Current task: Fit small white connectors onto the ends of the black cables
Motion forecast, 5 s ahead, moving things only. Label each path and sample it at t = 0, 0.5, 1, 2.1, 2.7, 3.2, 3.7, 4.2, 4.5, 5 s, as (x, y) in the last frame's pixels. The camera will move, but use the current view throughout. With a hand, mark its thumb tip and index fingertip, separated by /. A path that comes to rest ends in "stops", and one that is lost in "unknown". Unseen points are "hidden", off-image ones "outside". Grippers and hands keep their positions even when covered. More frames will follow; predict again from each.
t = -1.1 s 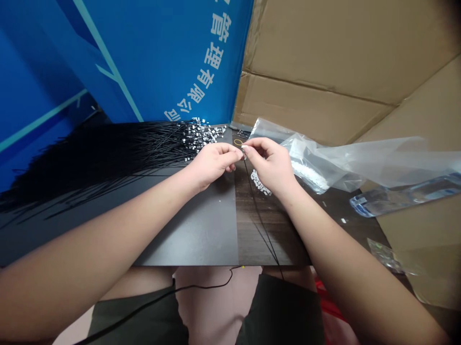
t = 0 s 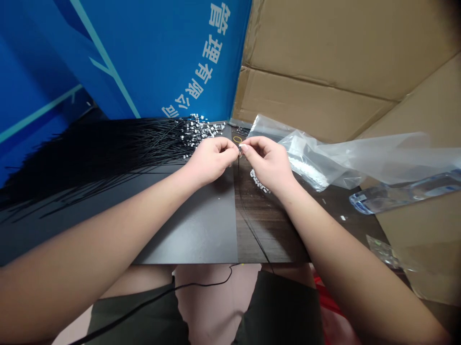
thin black cable: (244, 218) (235, 222) (229, 224) (224, 227) (223, 227) (220, 228) (220, 226) (219, 227) (215, 227) (209, 226)

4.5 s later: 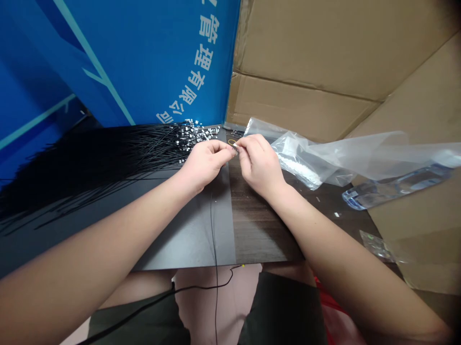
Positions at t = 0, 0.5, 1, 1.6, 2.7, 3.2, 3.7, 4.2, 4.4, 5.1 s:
thin black cable: (212, 230) (206, 229) (201, 228) (200, 229) (121, 151) hidden hidden hidden hidden hidden
small white connector: (236, 148) (234, 147) (234, 148) (234, 149) (204, 131) hidden hidden hidden hidden hidden
left hand: (237, 153)/(229, 160) (236, 152)/(229, 160) (237, 154)/(228, 159) (236, 155)/(227, 160) (209, 133)/(200, 138) (199, 135)/(203, 125) (225, 156)/(227, 158) (223, 155)/(226, 155) (224, 155)/(226, 156) (235, 156)/(233, 163)
right hand: (242, 149)/(234, 151) (241, 149)/(234, 152) (240, 150)/(234, 154) (240, 151)/(232, 154) (264, 133)/(263, 128) (255, 160)/(252, 162) (249, 172)/(246, 174) (248, 169)/(246, 172) (248, 172)/(246, 175) (237, 155)/(238, 158)

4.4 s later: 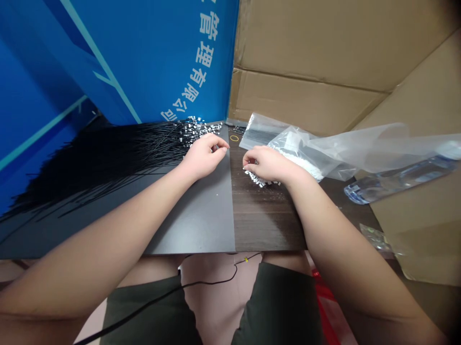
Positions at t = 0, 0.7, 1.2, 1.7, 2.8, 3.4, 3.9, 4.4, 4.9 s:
thin black cable: hidden hidden hidden hidden hidden hidden hidden (239, 86) (341, 237)
small white connector: hidden (235, 150) (232, 146) (234, 144) (232, 148) (237, 167) (226, 152) (215, 137) hidden
left hand: (225, 150)/(228, 151) (235, 152)/(234, 158) (238, 148)/(233, 155) (240, 148)/(237, 150) (235, 149)/(232, 155) (235, 169)/(234, 173) (244, 189)/(242, 194) (213, 139)/(215, 144) (206, 130)/(206, 135)
right hand: (248, 167)/(247, 170) (238, 151)/(238, 153) (236, 149)/(228, 148) (234, 143)/(237, 143) (237, 150)/(234, 152) (233, 130)/(234, 131) (232, 135)/(233, 135) (283, 0)/(271, 9) (251, 65)/(264, 79)

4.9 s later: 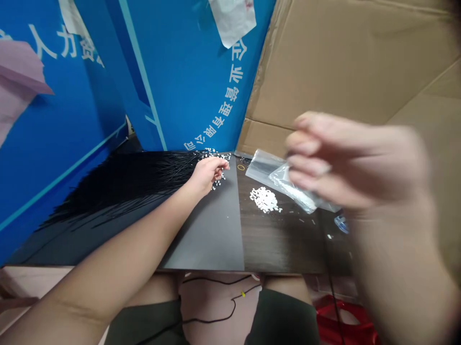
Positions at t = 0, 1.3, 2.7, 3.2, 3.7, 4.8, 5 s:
thin black cable: (326, 244) (265, 236) (276, 232) (270, 232) stops
left hand: (226, 163)/(225, 167) (240, 174)/(239, 175) (244, 174)/(239, 177) (240, 173)/(237, 175) stops
right hand: (274, 145)/(282, 154) (238, 177)/(240, 181) (244, 174)/(245, 177) (239, 177)/(241, 180) stops

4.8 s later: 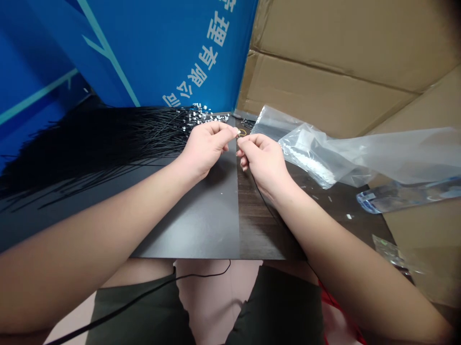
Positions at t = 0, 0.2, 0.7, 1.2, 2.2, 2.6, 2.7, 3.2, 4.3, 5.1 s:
thin black cable: (271, 212) (272, 212) (273, 213) (273, 213) (266, 216) (250, 222) (239, 229) (228, 229) (212, 227) (216, 225)
left hand: (238, 134)/(234, 140) (237, 133)/(234, 139) (240, 134)/(235, 141) (240, 135)/(236, 141) (237, 138)/(231, 141) (241, 135)/(236, 143) (242, 138)/(238, 145) (238, 142)/(238, 147) (239, 142)/(234, 148) (243, 140)/(240, 147)
right hand: (238, 141)/(240, 146) (238, 141)/(241, 146) (238, 142)/(239, 147) (238, 142)/(240, 147) (240, 137)/(238, 136) (244, 136)/(239, 140) (247, 134)/(241, 139) stops

